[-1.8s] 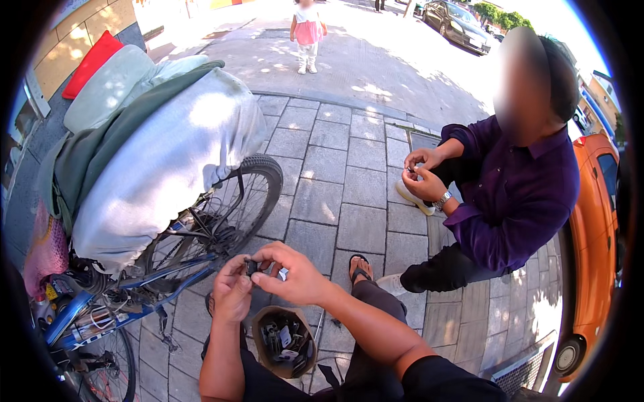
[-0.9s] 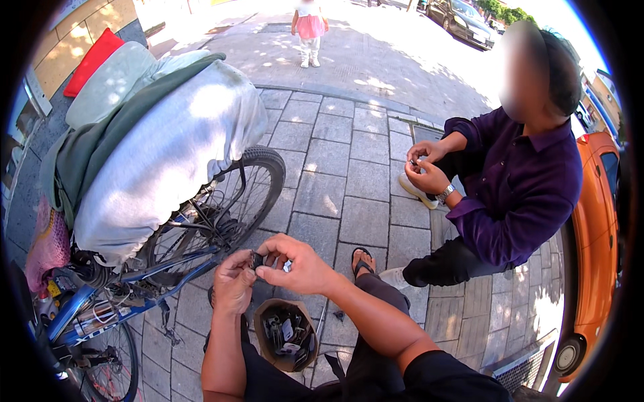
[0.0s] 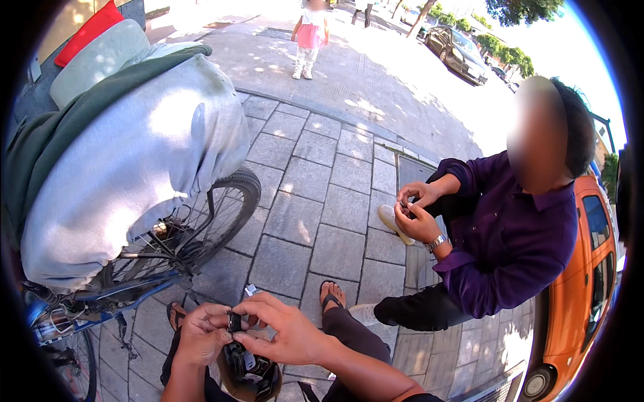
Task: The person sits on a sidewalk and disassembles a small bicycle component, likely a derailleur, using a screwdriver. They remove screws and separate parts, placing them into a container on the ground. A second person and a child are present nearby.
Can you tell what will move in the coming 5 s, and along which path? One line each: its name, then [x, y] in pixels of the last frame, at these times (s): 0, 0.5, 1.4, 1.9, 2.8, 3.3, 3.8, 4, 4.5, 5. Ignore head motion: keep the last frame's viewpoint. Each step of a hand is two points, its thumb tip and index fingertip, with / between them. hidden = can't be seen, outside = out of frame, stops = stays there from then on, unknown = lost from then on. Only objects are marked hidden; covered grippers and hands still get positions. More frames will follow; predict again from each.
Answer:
small black brake pad set: [234, 323] [238, 326] [233, 303] [229, 300] [233, 306] [230, 308] [233, 306] [231, 303] stops
left hand: [225, 334]/[225, 311] [229, 338]/[228, 316] [219, 312]/[230, 287] [215, 313]/[225, 284] [224, 321]/[227, 290] [229, 323]/[226, 294] [236, 321]/[227, 298] [232, 317]/[224, 297] [225, 314]/[221, 303] [222, 311]/[214, 299]
right hand: [242, 340]/[236, 311] [247, 344]/[241, 313] [238, 323]/[238, 297] [234, 320]/[233, 295] [239, 324]/[235, 299] [241, 326]/[232, 298] [245, 318]/[233, 293] [243, 316]/[231, 293] [241, 311]/[233, 298] [241, 308]/[231, 298]

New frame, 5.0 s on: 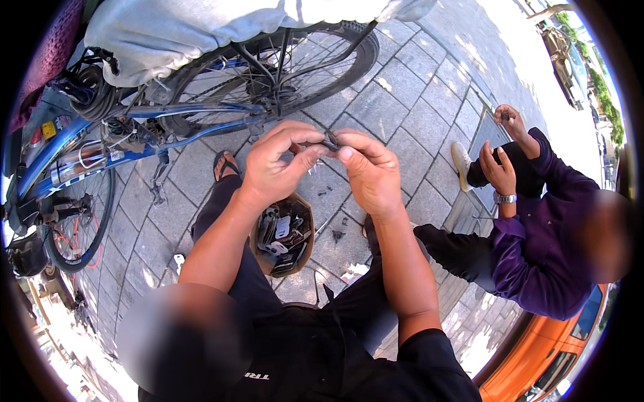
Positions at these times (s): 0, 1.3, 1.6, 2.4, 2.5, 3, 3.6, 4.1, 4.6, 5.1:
small black brake pad set: [331, 142] [322, 136] [324, 135] [322, 133] [321, 135] [324, 140] [319, 140] stops
left hand: [319, 151]/[318, 135] [307, 128]/[311, 132] [309, 128]/[311, 133] [309, 130]/[310, 132] [310, 132]/[308, 131] [313, 139]/[310, 135] [308, 135]/[309, 138] [308, 134]/[306, 137] [309, 140]/[306, 140] [310, 140]/[307, 141]
right hand: [345, 153]/[339, 139] [329, 148]/[327, 129] [333, 146]/[331, 128] [335, 140]/[330, 131] [334, 141]/[330, 132] [336, 145]/[334, 134] [332, 145]/[326, 136] stops

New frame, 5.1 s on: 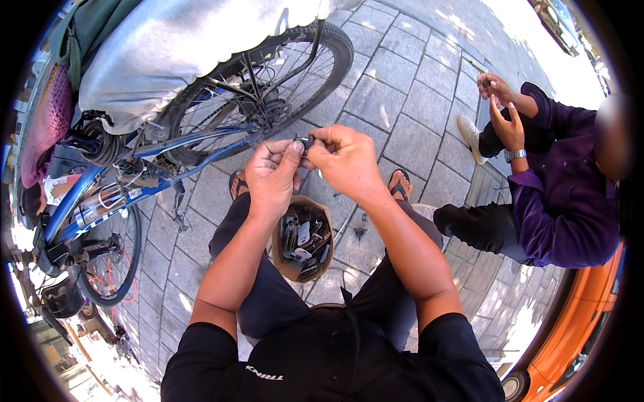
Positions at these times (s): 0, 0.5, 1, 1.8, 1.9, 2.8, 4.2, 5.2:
small black brake pad set: [306, 144] [308, 145] [310, 142] [314, 143] [314, 144] [311, 143] [311, 128] [312, 158]
left hand: [297, 145]/[296, 146] [298, 141]/[298, 133] [295, 140]/[299, 134] [305, 146]/[312, 146] [304, 146]/[313, 145] [305, 152]/[307, 130] [299, 153]/[301, 132] [308, 170]/[305, 152]
right hand: [314, 147]/[310, 140] [319, 144]/[313, 138] [319, 145]/[310, 133] [321, 142]/[311, 132] [320, 142]/[312, 131] [318, 141]/[310, 131] [334, 127]/[323, 123] [323, 151]/[317, 155]

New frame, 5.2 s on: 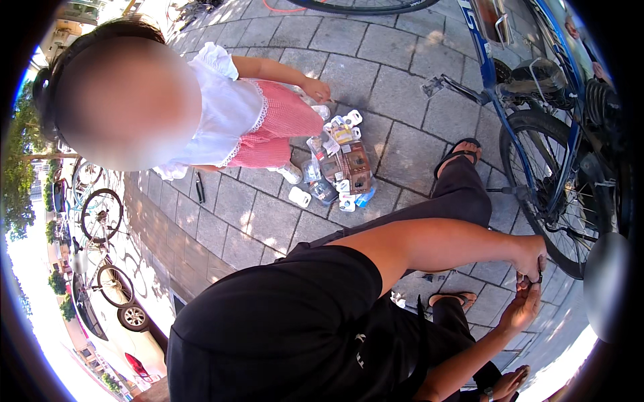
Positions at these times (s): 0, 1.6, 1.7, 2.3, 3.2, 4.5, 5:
left hand: [532, 282]/[537, 271] [542, 275]/[544, 264] [542, 275]/[543, 264] [543, 276]/[544, 266] [541, 275]/[541, 266] [536, 273]/[540, 265] [536, 268]/[536, 260]
right hand: [538, 288]/[533, 279] [539, 283]/[539, 274] [539, 283]/[539, 274] [538, 282]/[537, 274] [537, 283]/[536, 275] [533, 280]/[533, 270] [535, 275]/[534, 267]

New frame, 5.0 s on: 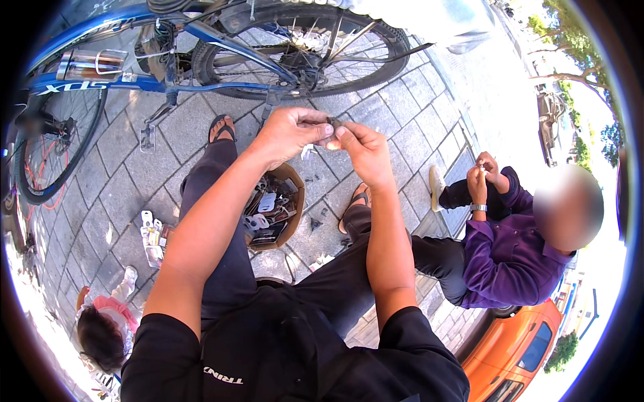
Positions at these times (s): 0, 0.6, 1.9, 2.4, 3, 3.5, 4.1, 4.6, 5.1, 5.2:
left hand: [328, 128]/[328, 122] [327, 131]/[326, 126] [324, 117]/[328, 120] [322, 115]/[326, 125] [319, 114]/[324, 124] [331, 130]/[333, 115] [324, 136]/[331, 122] stops
right hand: [339, 131]/[332, 128] [336, 132]/[331, 130] [341, 131]/[331, 123] [338, 127]/[330, 128] [335, 126]/[329, 126] [340, 132]/[342, 122] [342, 141]/[342, 128] stops

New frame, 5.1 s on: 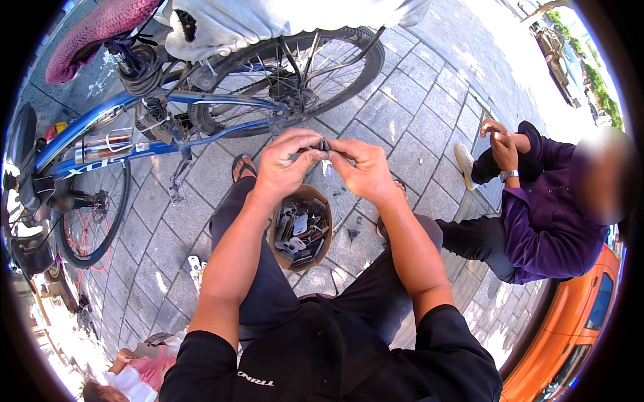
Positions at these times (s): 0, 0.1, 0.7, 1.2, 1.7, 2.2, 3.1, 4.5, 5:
small black brake pad set: [324, 146] [324, 145] [321, 137] [322, 137] [332, 148] [328, 176] [349, 205] hidden [462, 177]
brown cardboard box of tools and parts: [300, 227] [300, 227] [300, 227] [300, 227] [300, 227] [300, 227] [300, 227] [274, 239] [286, 235]
left hand: [320, 155]/[318, 140] [320, 154]/[318, 139] [319, 145]/[324, 131] [319, 143]/[323, 132] [325, 148]/[329, 141] [324, 175]/[326, 174] [287, 200]/[290, 192] [245, 230]/[242, 217] [343, 215]/[343, 204]
right hand: [332, 157]/[327, 144] [333, 156]/[327, 143] [328, 146]/[328, 136] [329, 148]/[329, 138] [343, 143]/[338, 140] [335, 169]/[335, 175] [347, 213]/[350, 209] [441, 167]/[438, 170] [463, 184]/[457, 183]

